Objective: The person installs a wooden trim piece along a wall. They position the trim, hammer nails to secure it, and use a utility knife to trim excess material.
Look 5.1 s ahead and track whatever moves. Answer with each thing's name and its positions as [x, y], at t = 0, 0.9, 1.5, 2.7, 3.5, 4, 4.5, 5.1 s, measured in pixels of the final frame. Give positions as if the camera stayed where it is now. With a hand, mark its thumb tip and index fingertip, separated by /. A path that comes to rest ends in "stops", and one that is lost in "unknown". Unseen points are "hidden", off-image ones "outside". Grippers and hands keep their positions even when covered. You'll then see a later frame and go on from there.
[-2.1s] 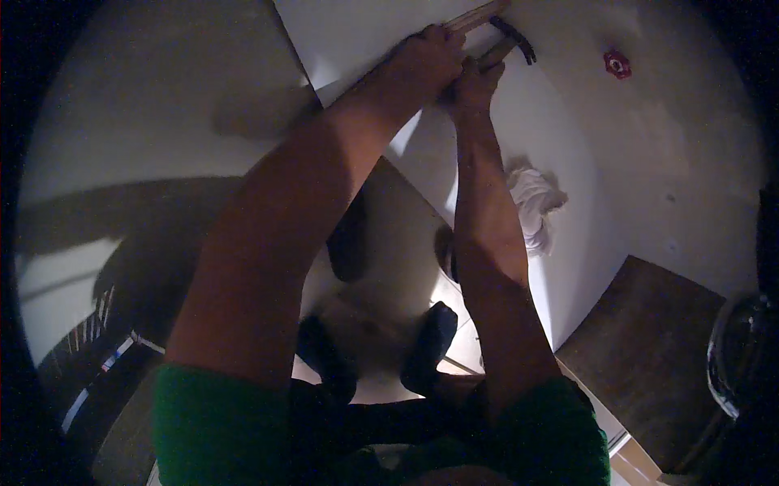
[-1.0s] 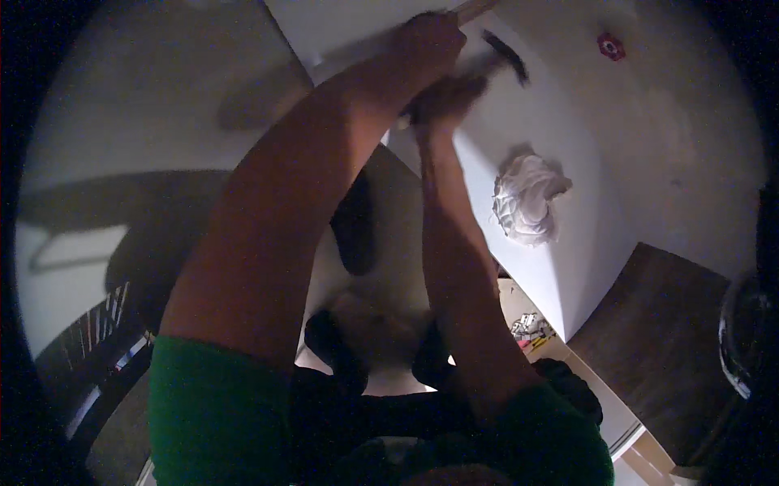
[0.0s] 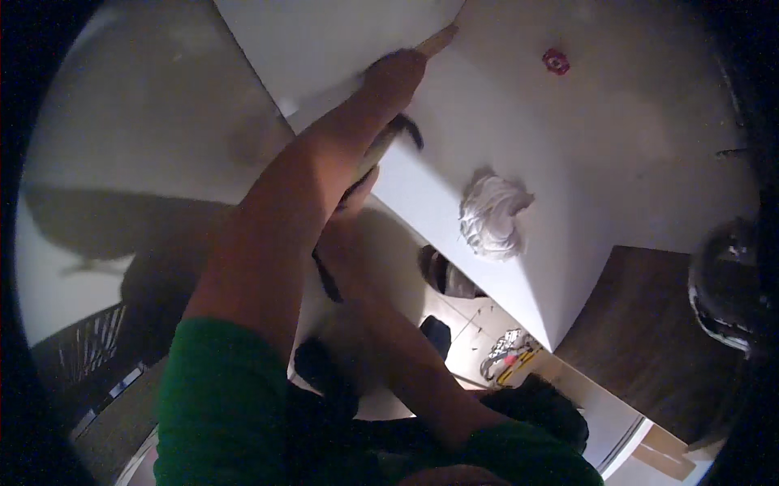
claw hammer with wooden handle: [375, 151] [424, 188] stops
wooden trim board: [420, 50] [359, 127] [359, 126] [392, 72] [400, 17] [425, 91] [446, 32] outside
left hand: [412, 72]/[411, 66] [389, 160]/[385, 149] [339, 201]/[331, 187] [375, 283]/[378, 260] [382, 290]/[382, 262] [381, 283]/[383, 257] [374, 275]/[366, 246] unknown
right hand: [343, 177]/[379, 165] [391, 105]/[403, 104] [391, 106]/[402, 95] outside/[448, 7] outside [457, 37]/[472, 37] outside outside

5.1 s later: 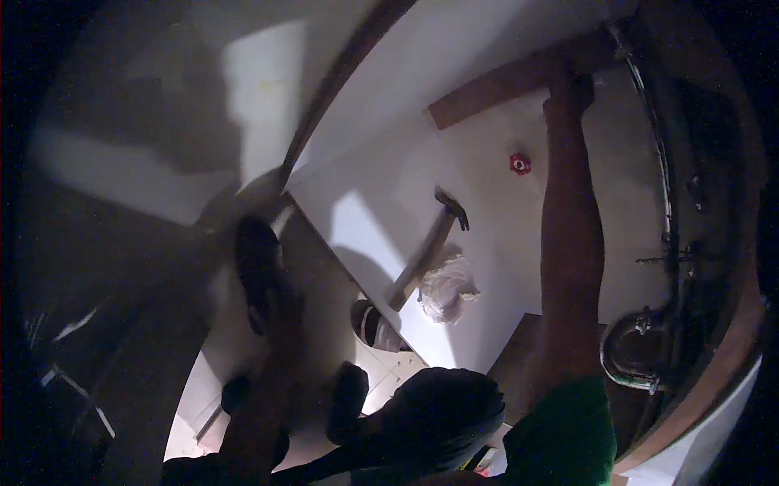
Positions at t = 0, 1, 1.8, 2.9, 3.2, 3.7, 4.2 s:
claw hammer with wooden handle: [427, 252] [427, 252] [427, 252] [409, 159] [416, 154] [407, 157] [406, 170]
wooden trim board: [523, 77] [497, 109] [371, 186] [352, 172] [364, 166] [356, 167] [354, 172]
right hand: [546, 53]/[561, 55] [507, 90]/[517, 86] [383, 157]/[406, 154] [398, 146]/[388, 146] [396, 144]/[388, 144] [390, 146]/[381, 147] [386, 157]/[379, 156]

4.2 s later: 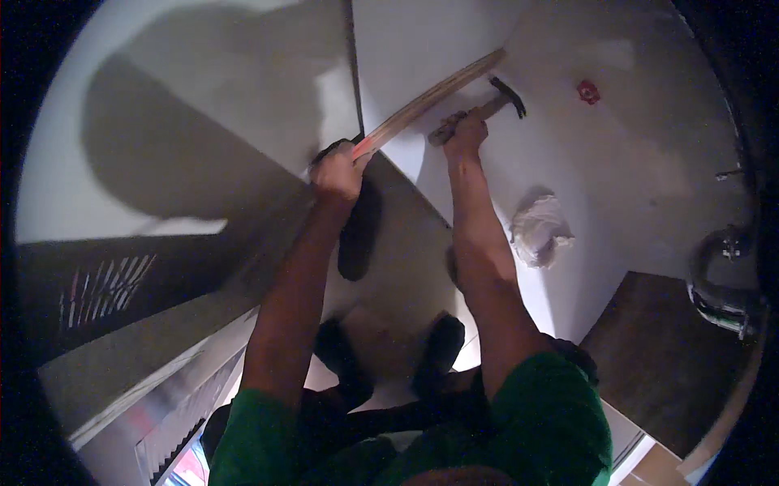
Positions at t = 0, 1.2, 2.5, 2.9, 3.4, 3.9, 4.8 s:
claw hammer with wooden handle: [484, 112] [463, 136] [478, 91] [452, 106] [425, 127] [385, 170] [563, 66]
wooden trim board: [419, 106] [396, 350] [405, 323] [405, 323] [405, 323] [405, 323] [430, 340]
left hand: [368, 156]/[348, 155] [362, 311]/[369, 299] [355, 281]/[342, 255] [349, 283]/[339, 270] [347, 272]/[341, 263] [354, 269]/[346, 257] [435, 352]/[445, 335]
right hand: [473, 109]/[466, 109] [461, 120]/[449, 126] [464, 82]/[465, 84] [448, 98]/[441, 94] [423, 120]/[413, 127] [371, 173]/[366, 178] [550, 67]/[551, 74]

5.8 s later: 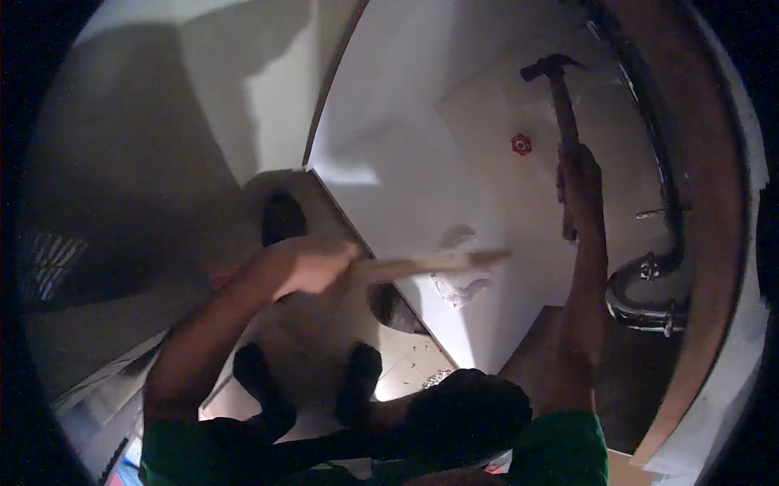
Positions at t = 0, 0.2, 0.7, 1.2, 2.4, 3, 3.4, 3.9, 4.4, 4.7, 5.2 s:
claw hammer with wooden handle: [570, 139] [579, 178] [533, 202] [516, 192] [522, 161] [520, 101] [525, 104] [529, 105] [534, 84] [545, 85] [532, 76]
wooden trim board: [371, 271] [421, 202] [468, 81] [461, 79] [491, 58] [491, 58] [492, 62] [495, 62] [491, 58] [489, 60] [485, 49]
left hand: [339, 287]/[342, 276] [380, 227]/[382, 216] [457, 107]/[451, 94] [398, 147]/[395, 140] [442, 118]/[437, 116] [452, 140]/[436, 110] [451, 136]/[433, 105] [448, 142]/[433, 108] [447, 144]/[432, 104] [454, 139]/[430, 105] [435, 112]/[429, 110]
right hand: [561, 146]/[560, 158] [570, 185]/[566, 195] [525, 214]/[518, 217] [508, 200]/[502, 203] [514, 163]/[507, 165] [517, 93]/[511, 99] [524, 93]/[515, 100] [531, 93]/[522, 94] [541, 68]/[526, 73] [552, 66]/[537, 71] [543, 71]/[532, 73]

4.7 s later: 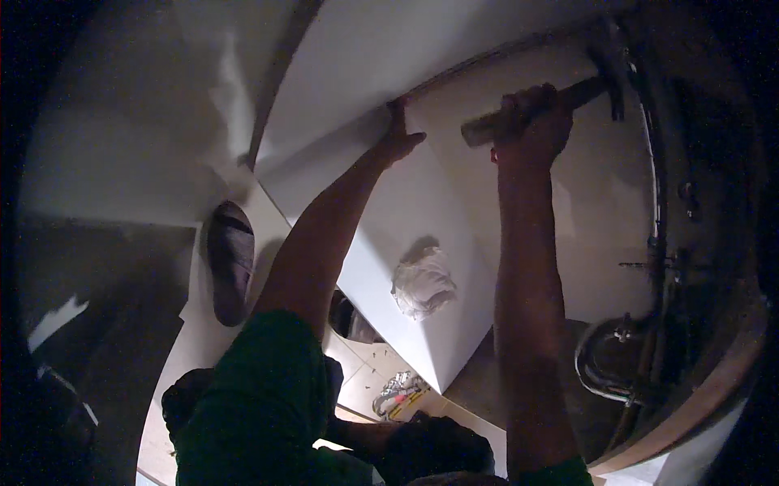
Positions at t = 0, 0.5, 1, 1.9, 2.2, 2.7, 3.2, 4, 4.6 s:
claw hammer with wooden handle: [550, 107] [536, 94] [546, 109] [549, 111] [551, 114] [565, 112] [465, 275] [430, 352] [444, 311]
wooden trim board: [481, 58] [477, 43] [488, 53] [491, 51] [489, 54] [507, 57] [498, 46] [489, 72] [489, 72]
left hand: [425, 139]/[400, 97] [405, 104]/[398, 101] [411, 93]/[407, 90] [416, 85]/[432, 81] [445, 85]/[443, 82] [448, 83]/[451, 79] [431, 90]/[432, 88] [335, 213]/[335, 205] [270, 211]/[257, 211]
right hand: [563, 87]/[544, 90] [550, 89]/[537, 89] [562, 92]/[543, 92] [569, 94]/[543, 91] [570, 96]/[546, 95] [576, 91]/[556, 90] [462, 295]/[465, 295] [440, 392]/[447, 390] [451, 402]/[458, 398]

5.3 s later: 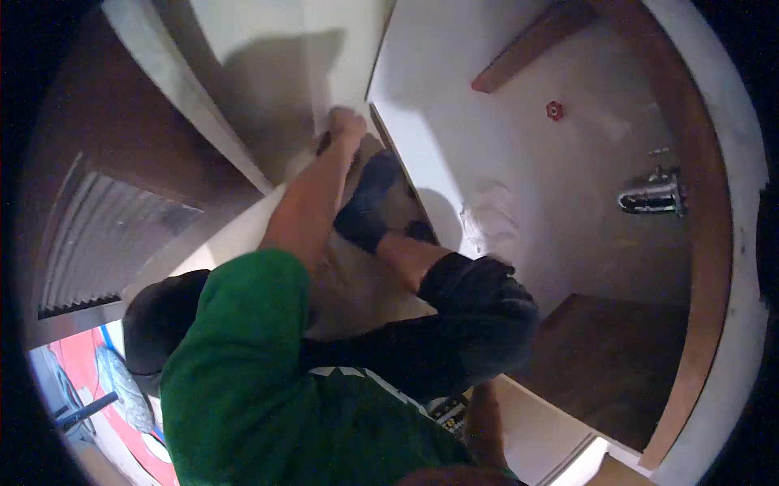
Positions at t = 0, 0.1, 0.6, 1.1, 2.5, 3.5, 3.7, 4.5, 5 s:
claw hammer with wooden handle: [510, 268] [510, 268] [510, 268] [510, 268] [510, 268] [424, 181] [421, 184] [432, 193] [412, 167]
wooden trim board: [531, 44] [531, 44] [531, 44] [555, 58] [405, 93] [407, 96] [404, 93] [401, 109] [405, 94]
left hand: [366, 121]/[356, 124] [377, 138]/[370, 139] [400, 192]/[399, 187] [415, 206]/[415, 200] [340, 115]/[322, 109] [331, 102]/[334, 110] [327, 96]/[337, 101] [339, 133]/[332, 121] [337, 119]/[323, 111]
right hand: [359, 190]/[369, 182] [359, 170]/[370, 165] [526, 221]/[531, 215] [540, 61]/[552, 66] [488, 338]/[502, 328] [420, 163]/[425, 169] [421, 167]/[426, 171] [433, 178]/[431, 184] [418, 152]/[411, 156]

